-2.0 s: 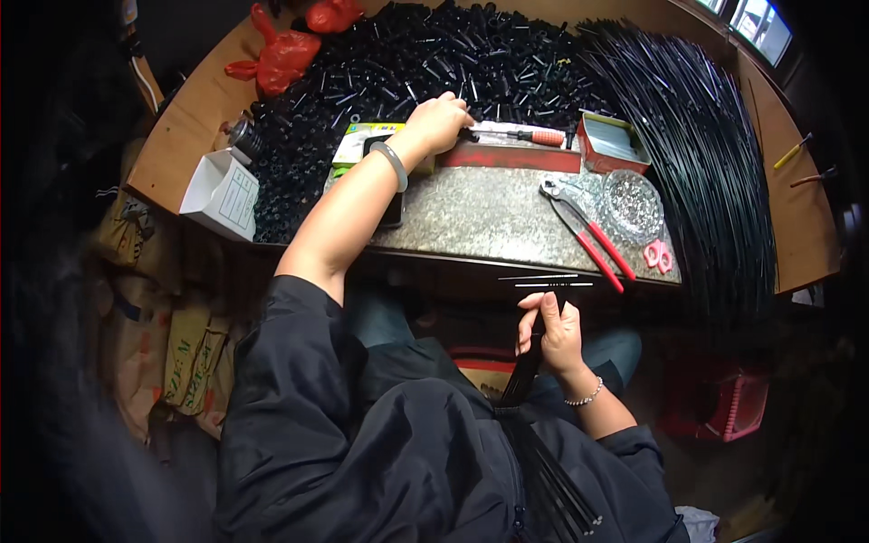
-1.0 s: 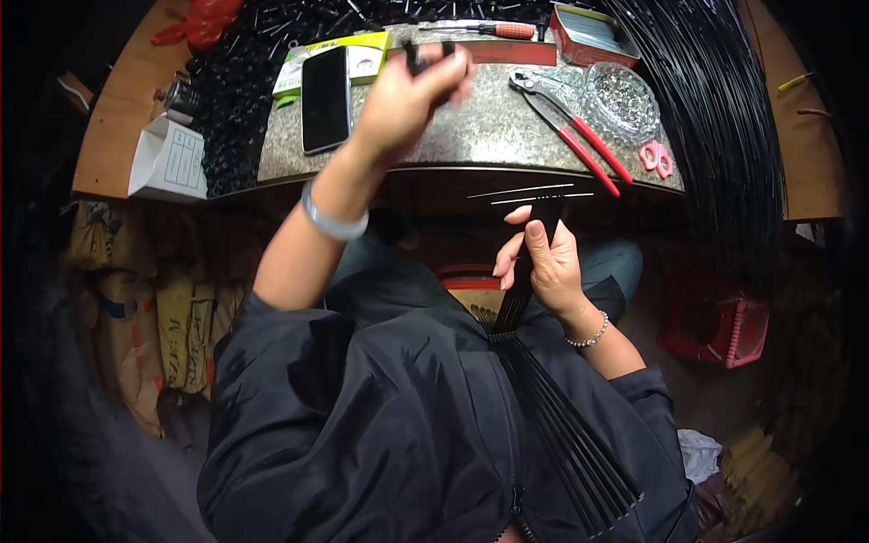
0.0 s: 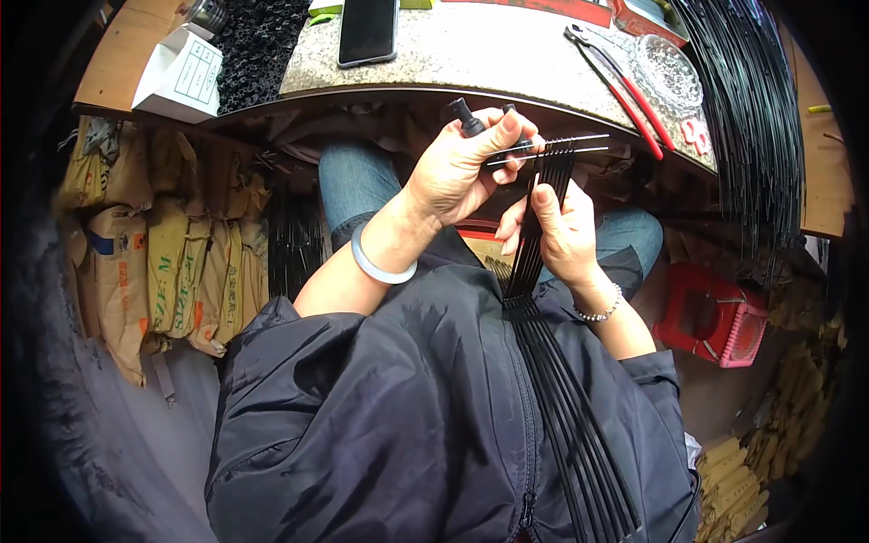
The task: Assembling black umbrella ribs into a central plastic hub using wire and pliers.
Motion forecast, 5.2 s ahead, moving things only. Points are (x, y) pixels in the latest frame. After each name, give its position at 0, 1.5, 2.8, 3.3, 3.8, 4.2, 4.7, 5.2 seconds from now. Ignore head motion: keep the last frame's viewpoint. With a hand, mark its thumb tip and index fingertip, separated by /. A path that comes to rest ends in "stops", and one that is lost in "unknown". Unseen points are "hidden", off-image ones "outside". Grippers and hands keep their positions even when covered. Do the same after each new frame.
black stepped plastic hub: (467, 118) (479, 114) (465, 148) (467, 145) (472, 146) (473, 143) (483, 133) (485, 130)
narrow black plastic tube: (511, 113) (534, 116) (549, 126) (547, 127) (545, 124) (544, 131) stops
left hand: (505, 118)/(527, 127) (528, 124)/(546, 128) (506, 153)/(536, 127) (510, 154)/(539, 127) (542, 155)/(546, 128) (536, 155)/(549, 135) (535, 162)/(539, 147) (533, 163)/(539, 151)
right hand: (543, 187)/(513, 179) (551, 180)/(521, 177) (558, 177)/(532, 163) (556, 181)/(526, 167) (561, 187)/(528, 182) (557, 185)/(522, 185) (568, 179)/(522, 195) (574, 181)/(515, 214)

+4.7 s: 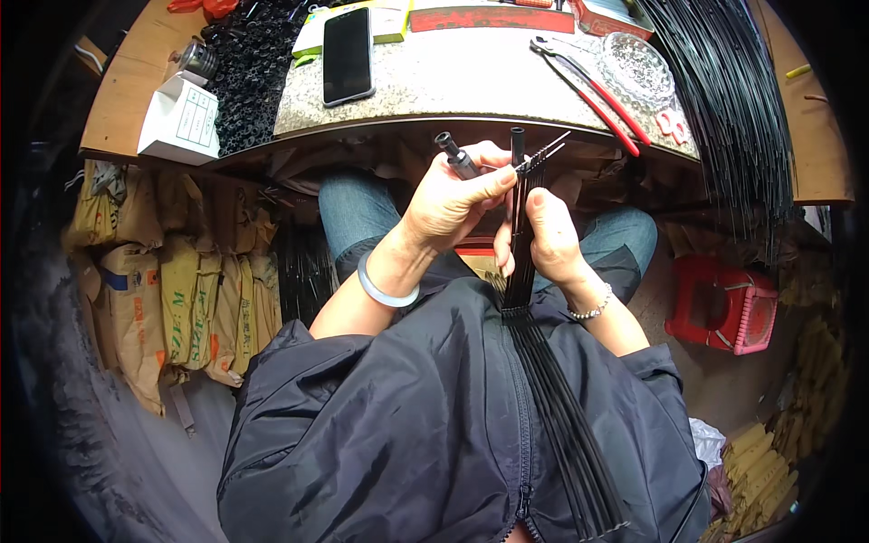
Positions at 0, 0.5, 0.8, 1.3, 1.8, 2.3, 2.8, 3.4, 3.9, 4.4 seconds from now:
bundle of black umbrella ribs threaded with wire: (516, 314) (517, 315) (517, 317) (516, 315) (516, 314) (516, 315) (515, 313) (515, 311) (536, 357) (535, 117)
black stepped plastic hub: (456, 156) (458, 154) (452, 160) (497, 85) (521, 112) (520, 110) (515, 118) (536, 127) (572, 243) (531, 44)
left hand: (508, 177)/(510, 162) (506, 178)/(511, 166) (507, 180)/(513, 179) (495, 86)/(525, 93) (518, 112)/(534, 124) (523, 127)/(537, 133) (523, 141)/(540, 149) (533, 185)/(546, 141) (534, 252)/(559, 223) (479, 82)/(536, 84)
right hand: (541, 188)/(502, 210) (547, 190)/(498, 228) (542, 187)/(487, 232) (535, 184)/(505, 235) (539, 181)/(507, 230) (539, 182)/(506, 229) (542, 184)/(508, 233) (556, 186)/(519, 236) (562, 260)/(513, 251) (549, 122)/(502, 165)

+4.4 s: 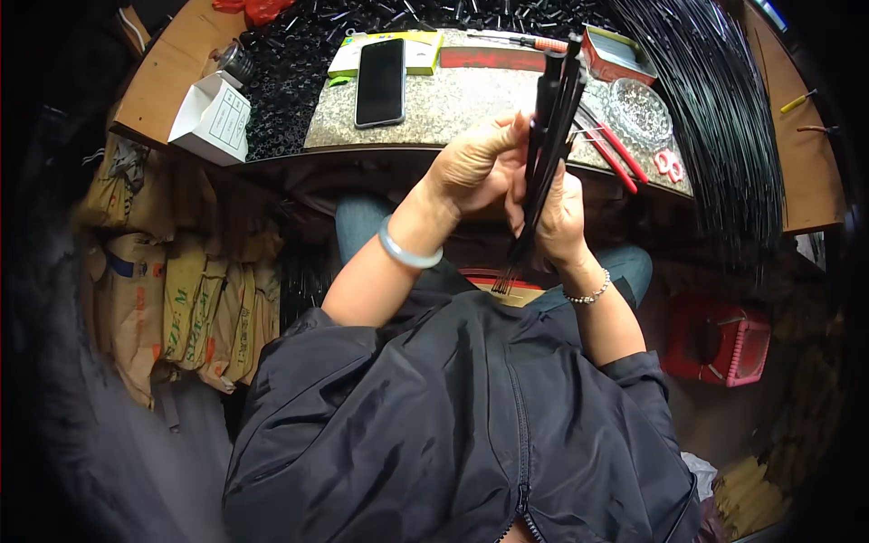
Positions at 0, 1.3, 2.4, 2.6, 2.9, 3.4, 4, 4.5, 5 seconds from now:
bundle of black umbrella ribs threaded with wire: (547, 156) (514, 191) (516, 189) (519, 192) (518, 191) (516, 195) (513, 193) (494, 167) (478, 158)
black stepped plastic hub: (549, 92) (535, 117) (529, 110) (532, 113) (531, 112) (528, 119) (522, 122) (494, 92) (496, 110)
left hand: (503, 123)/(550, 128) (524, 154)/(526, 133) (526, 148)/(521, 123) (532, 153)/(524, 128) (530, 152)/(525, 127) (529, 159)/(535, 134) (516, 161)/(537, 140) (495, 138)/(542, 117) (532, 150)/(540, 137)
right hand: (559, 161)/(516, 197) (538, 168)/(524, 160) (534, 167)/(524, 163) (539, 173)/(534, 168) (533, 166)/(526, 165) (532, 179)/(523, 168) (533, 172)/(520, 178) (465, 216)/(474, 210) (485, 215)/(547, 126)

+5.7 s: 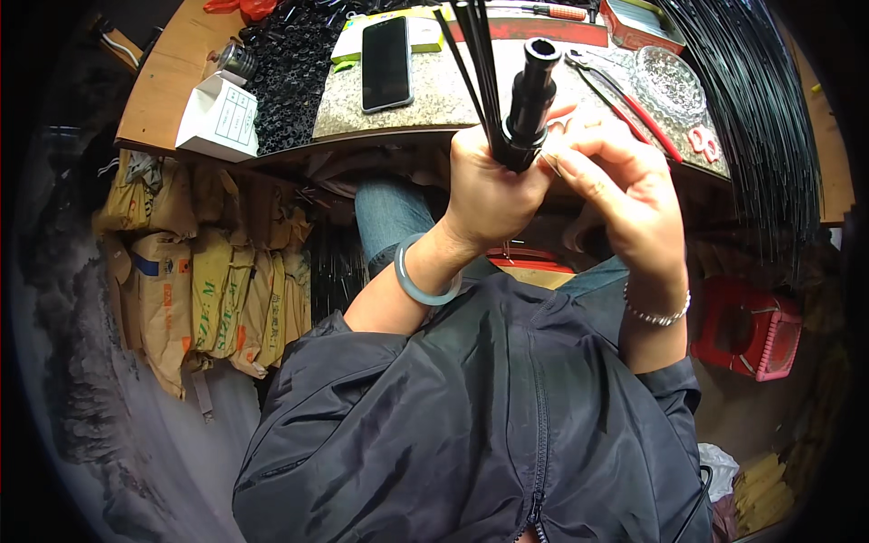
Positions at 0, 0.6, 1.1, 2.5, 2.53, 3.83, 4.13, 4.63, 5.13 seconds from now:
bundle of black umbrella ribs threaded with wire: (502, 143) (493, 145) (482, 146) (447, 136) (444, 136) (457, 123) (507, 146) (508, 143) (460, 129)
black stepped plastic hub: (531, 98) (511, 102) (492, 102) (456, 82) (451, 85) (456, 61) (526, 89) (530, 85) (470, 66)
red-handled pliers: (619, 100) (619, 100) (619, 100) (572, 188) (571, 192) (615, 158) (629, 94) (622, 88) (639, 131)
left hand: (555, 144)/(565, 136) (548, 143)/(561, 130) (548, 131)/(554, 105) (519, 124)/(507, 160) (519, 129)/(505, 163) (521, 121)/(527, 140) (567, 151)/(573, 136) (567, 157)/(578, 141) (521, 113)/(537, 95)
right hand: (559, 168)/(550, 158) (550, 169)/(553, 154) (580, 146)/(583, 156) (597, 287)/(599, 227) (602, 290)/(599, 240) (633, 216)/(641, 195) (544, 166)/(552, 130) (544, 160)/(550, 137) (643, 195)/(653, 166)

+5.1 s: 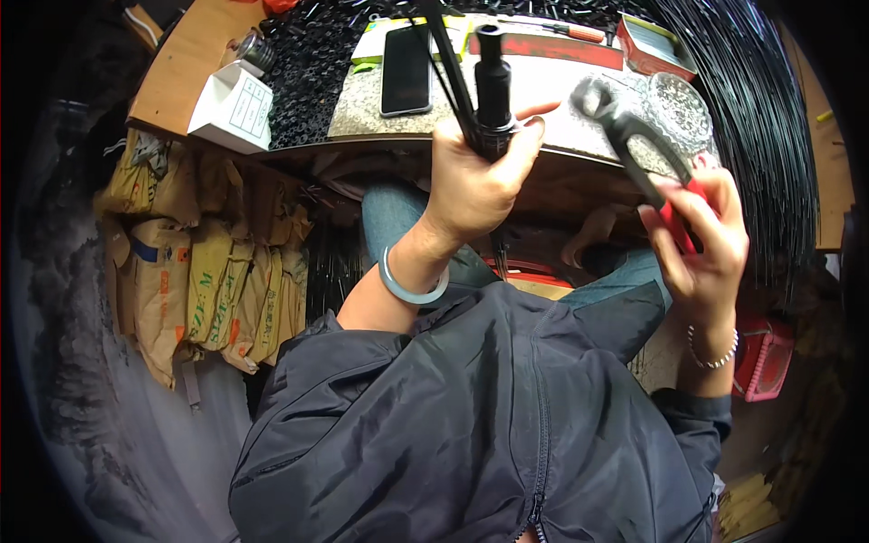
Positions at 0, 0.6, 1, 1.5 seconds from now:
bundle of black umbrella ribs threaded with wire: (479, 143) (504, 151) (497, 165) (500, 171)
black stepped plastic hub: (493, 83) (525, 94) (521, 115) (520, 125)
red-handled pliers: (646, 156) (628, 186) (603, 225) (597, 263)
left hand: (538, 132)/(554, 116) (553, 143)/(574, 130) (552, 164)/(567, 129) (553, 173)/(575, 144)
right hand: (647, 216)/(658, 190) (667, 235)/(688, 231) (622, 302)/(633, 243) (623, 355)/(603, 310)

